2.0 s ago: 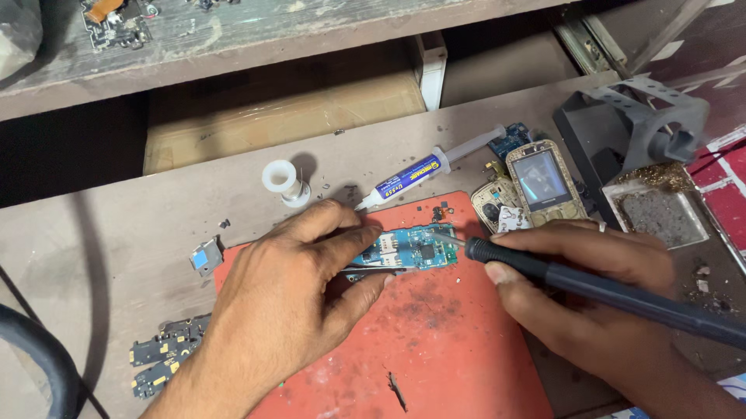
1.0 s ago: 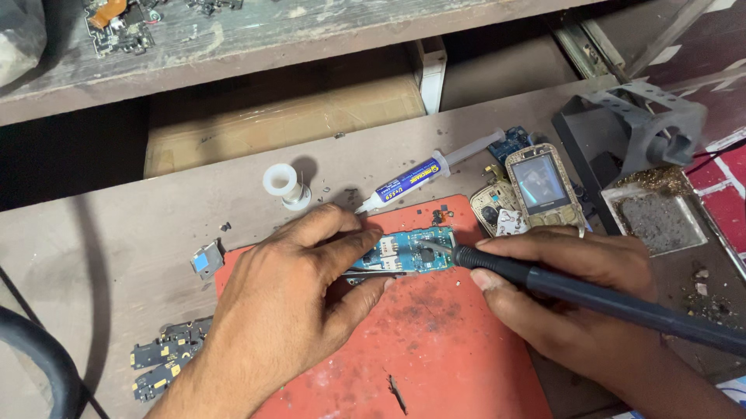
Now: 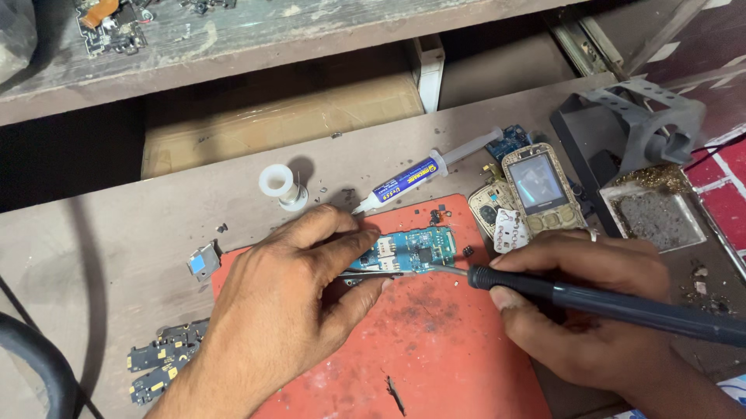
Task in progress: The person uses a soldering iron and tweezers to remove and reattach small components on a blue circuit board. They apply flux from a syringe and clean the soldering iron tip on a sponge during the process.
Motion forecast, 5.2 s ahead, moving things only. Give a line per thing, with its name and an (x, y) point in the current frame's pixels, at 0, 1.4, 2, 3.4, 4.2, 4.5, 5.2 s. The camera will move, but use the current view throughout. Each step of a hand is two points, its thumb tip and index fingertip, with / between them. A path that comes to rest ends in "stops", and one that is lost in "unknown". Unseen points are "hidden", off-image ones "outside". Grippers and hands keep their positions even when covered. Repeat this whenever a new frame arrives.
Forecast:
soldering iron: (592, 300) (618, 293) (634, 268) (651, 273) (666, 274) stops
black tweezers: (368, 274) (368, 274) (364, 276) (365, 246) (459, 197) (442, 143) (430, 137)
blue circuit board: (402, 253) (405, 254) (404, 259) (437, 274) stops
left hand: (380, 286)/(371, 235) (375, 292)/(366, 241) (377, 289)/(369, 239) (389, 260)/(373, 203) (429, 204)/(473, 181) (454, 159)/(468, 157) (445, 148)/(428, 156)
right hand: (505, 292)/(506, 268) (524, 279)/(528, 251) (539, 249)/(539, 211) (556, 252)/(558, 228) (561, 244)/(568, 228) stops

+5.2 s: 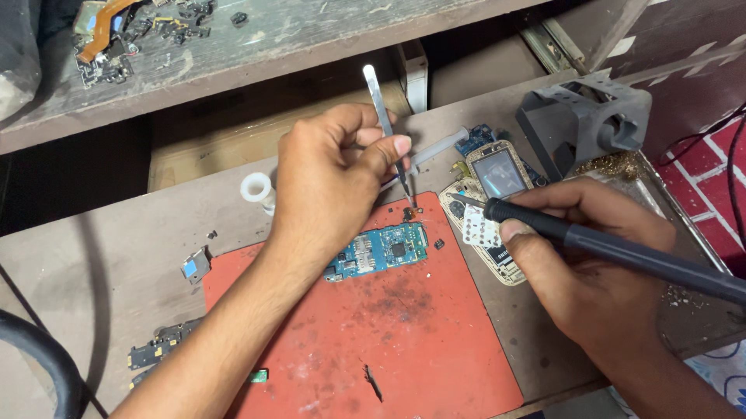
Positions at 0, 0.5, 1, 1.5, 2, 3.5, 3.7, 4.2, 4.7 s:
black tweezers: (389, 133) (397, 138) (392, 131) (394, 134) (390, 134) (416, 142) (388, 183) (393, 232) (403, 265)
blue circuit board: (375, 251) (375, 251) (375, 251) (375, 251) (375, 251) (375, 251) (375, 251) (386, 246) (395, 268)
tiny orange flex component: (414, 211) (414, 211) (414, 207) (414, 207) (414, 206) (423, 273) stops
left hand: (403, 142)/(389, 151) (410, 145)/(392, 153) (408, 135)/(384, 145) (409, 135)/(386, 145) (400, 136)/(390, 145) (420, 161)/(436, 138) (403, 203)/(410, 183) (388, 269)/(410, 215) (364, 281)/(415, 253)
right hand: (512, 224)/(514, 207) (512, 224)/(515, 206) (514, 224)/(516, 207) (513, 226)/(516, 208) (514, 227)/(517, 209) (536, 218)/(548, 196) stops

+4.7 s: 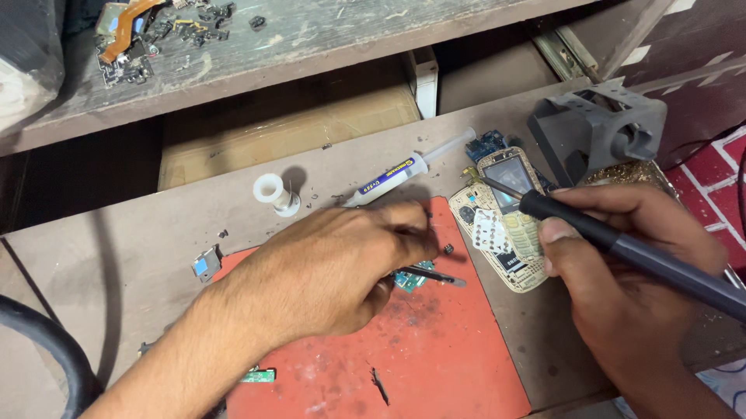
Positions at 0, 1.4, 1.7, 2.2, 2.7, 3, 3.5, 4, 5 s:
black tweezers: (414, 271) (382, 249) (377, 208) (299, 227) (374, 223) (387, 224) (388, 227) (385, 222) (398, 228)
blue circuit board: (408, 276) (395, 262) stops
left hand: (374, 287)/(426, 259) (369, 261)/(394, 229) (381, 227)/(411, 222) (314, 256)/(305, 231) (393, 240)/(390, 228) (406, 239)/(386, 251) (409, 249)/(390, 259) (408, 240)/(395, 239) (412, 250)/(394, 263)
right hand: (552, 223)/(563, 202) (556, 225)/(566, 204) (558, 225)/(566, 205) (550, 228)/(563, 207) (542, 227)/(551, 204) (539, 230)/(549, 209) stops

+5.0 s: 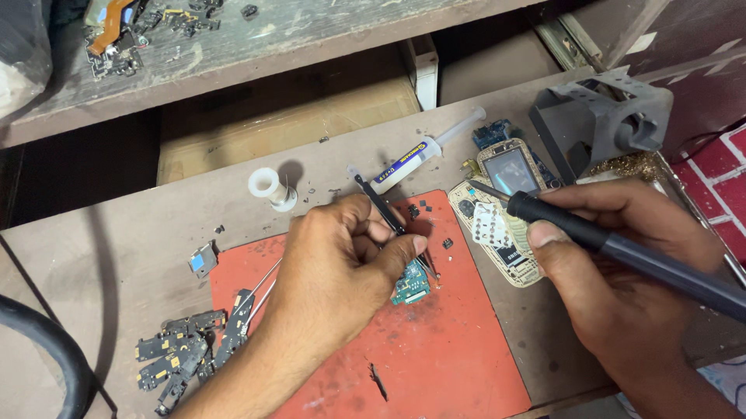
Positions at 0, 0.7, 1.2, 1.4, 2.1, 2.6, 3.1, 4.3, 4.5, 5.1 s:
soldering iron: (615, 248) (611, 247) (614, 248) (614, 249) (590, 249) stops
black tweezers: (393, 221) (355, 213) (377, 214) (351, 218) (296, 258) (255, 301) (316, 282) (322, 307) stops
tiny orange flex component: (437, 280) (417, 281) (404, 281) stops
left hand: (408, 244)/(389, 257) (378, 240)/(359, 253) (392, 236)/(368, 241) (393, 246)/(376, 245) (327, 270)/(314, 259) (263, 317)/(271, 289) (317, 285)/(315, 270) (337, 312)/(347, 303) stops
right hand: (537, 225)/(545, 202) (539, 222)/(549, 201) (542, 225)/(550, 202) (542, 226)/(552, 203) (523, 232)/(536, 206) stops

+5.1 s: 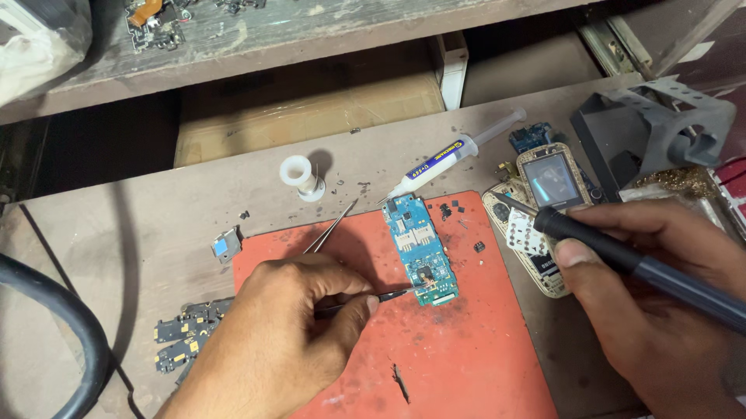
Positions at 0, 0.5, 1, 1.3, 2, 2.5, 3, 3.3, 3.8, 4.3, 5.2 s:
soldering iron: (634, 263) (634, 263) (634, 265) (634, 264) (633, 267) (632, 270) (633, 272) (631, 271) (636, 264) (652, 247) (648, 245)
black tweezers: (352, 305) (353, 303) (302, 266) (290, 251) (365, 237) (363, 233) (373, 237) (369, 237) (415, 198) (564, 281) (413, 356)
left hand: (362, 315)/(368, 304) (363, 316)/(367, 303) (305, 289)/(322, 248) (296, 273)/(298, 219) (392, 261)/(381, 257) (388, 251)/(363, 261) (394, 252)/(378, 254) (390, 251)/(379, 242) (395, 240)/(410, 193) (474, 281)/(542, 257) (404, 345)/(414, 338)
right hand: (567, 245)/(580, 220) (569, 244)/(581, 215) (569, 246)/(582, 220) (565, 244)/(581, 214) (564, 248)/(576, 219) (563, 251)/(573, 226) (563, 254)/(575, 225) (560, 252)/(571, 223) (569, 245)/(586, 219) (587, 222)/(601, 201) (589, 227)/(600, 201)

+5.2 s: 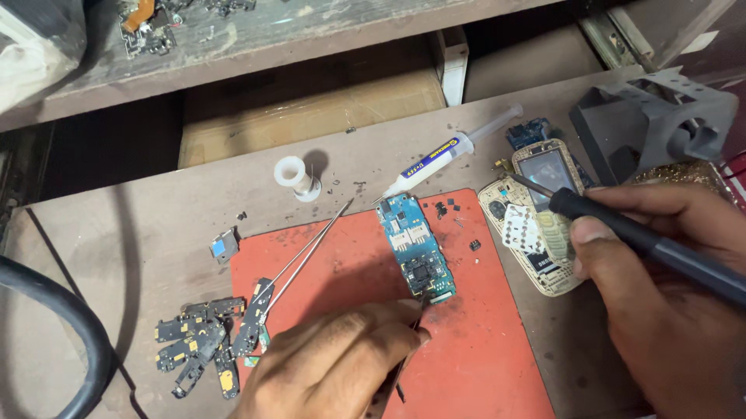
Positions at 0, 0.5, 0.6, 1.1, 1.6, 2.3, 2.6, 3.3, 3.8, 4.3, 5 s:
soldering iron: (645, 242) (644, 242) (643, 242) (644, 243) (641, 245) (589, 308) (591, 308) (581, 325) stops
black tweezers: (404, 355) (407, 351) (406, 351) (359, 369) (361, 365) (358, 364) (358, 365) (364, 360) stops
left hand: (396, 343)/(405, 337) (407, 343)/(407, 341) (405, 346)/(404, 341) (375, 341)/(371, 347) (378, 349)/(364, 362) (370, 355)/(361, 361) (375, 345)/(359, 361) (381, 347)/(362, 361) stops
right hand: (585, 224)/(596, 197) (580, 223)/(592, 197) (582, 226)/(592, 201) (583, 226)/(593, 201) (585, 230)/(594, 203) (519, 324)/(493, 289) (505, 319)/(503, 297) (511, 335)/(495, 310) stops

